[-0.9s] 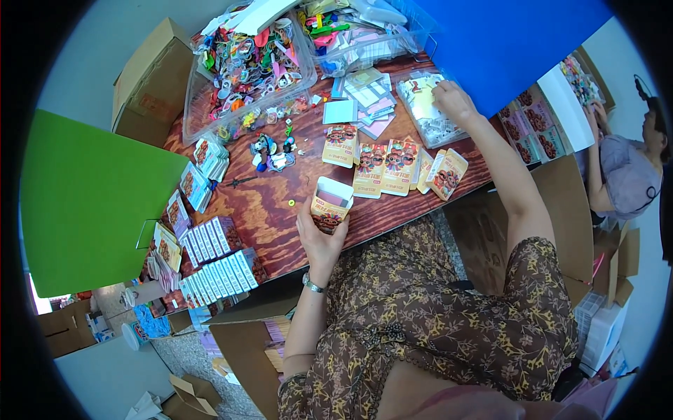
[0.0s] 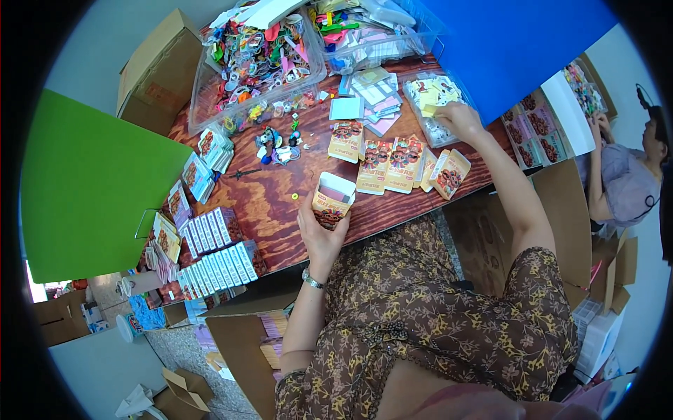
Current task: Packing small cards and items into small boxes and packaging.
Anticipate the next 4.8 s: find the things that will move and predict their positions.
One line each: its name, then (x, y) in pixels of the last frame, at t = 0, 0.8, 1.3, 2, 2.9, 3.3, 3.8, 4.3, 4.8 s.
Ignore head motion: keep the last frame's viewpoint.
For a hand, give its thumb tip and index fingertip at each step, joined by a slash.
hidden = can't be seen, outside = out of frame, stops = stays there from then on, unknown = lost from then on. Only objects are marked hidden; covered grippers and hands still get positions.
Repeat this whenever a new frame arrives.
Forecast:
small yellow printed box: (332, 202) (340, 194) (334, 197) (338, 200) (345, 189) (325, 204) (317, 229) (319, 212) (338, 208)
small pale sticker card: (430, 110) (409, 113) (413, 100) (453, 121) (355, 174) hidden hidden hidden hidden
left hand: (345, 214)/(311, 193) (352, 208)/(319, 188) (347, 210)/(312, 191) (350, 213)/(318, 193) (355, 208)/(325, 187) (344, 213)/(304, 193) (340, 225)/(288, 219) (338, 222)/(299, 212) (331, 228)/(325, 221)
right hand: (438, 121)/(440, 117) (407, 112)/(405, 112) (416, 105)/(409, 92) (451, 125)/(448, 115) (360, 167)/(353, 159) (331, 203)/(316, 188) (340, 236)/(328, 229) (336, 208)/(321, 201) (359, 205)/(348, 204)

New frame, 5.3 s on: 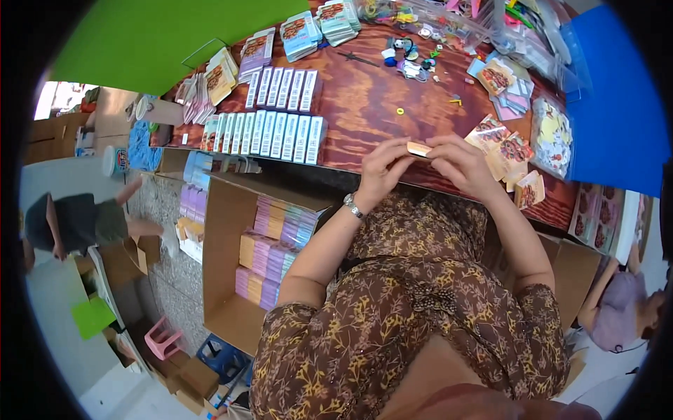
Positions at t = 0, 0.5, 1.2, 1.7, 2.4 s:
small yellow printed box: (419, 150) (420, 154) (419, 154) (352, 132) hidden
left hand: (411, 159)/(413, 147) (414, 162)/(408, 148) (413, 164)/(417, 155) (360, 146)/(366, 124) (379, 139)/(381, 113)
right hand: (436, 163)/(432, 154) (436, 164)/(428, 155) (437, 173)/(426, 161) (438, 161)/(431, 147) (493, 140)/(503, 110)

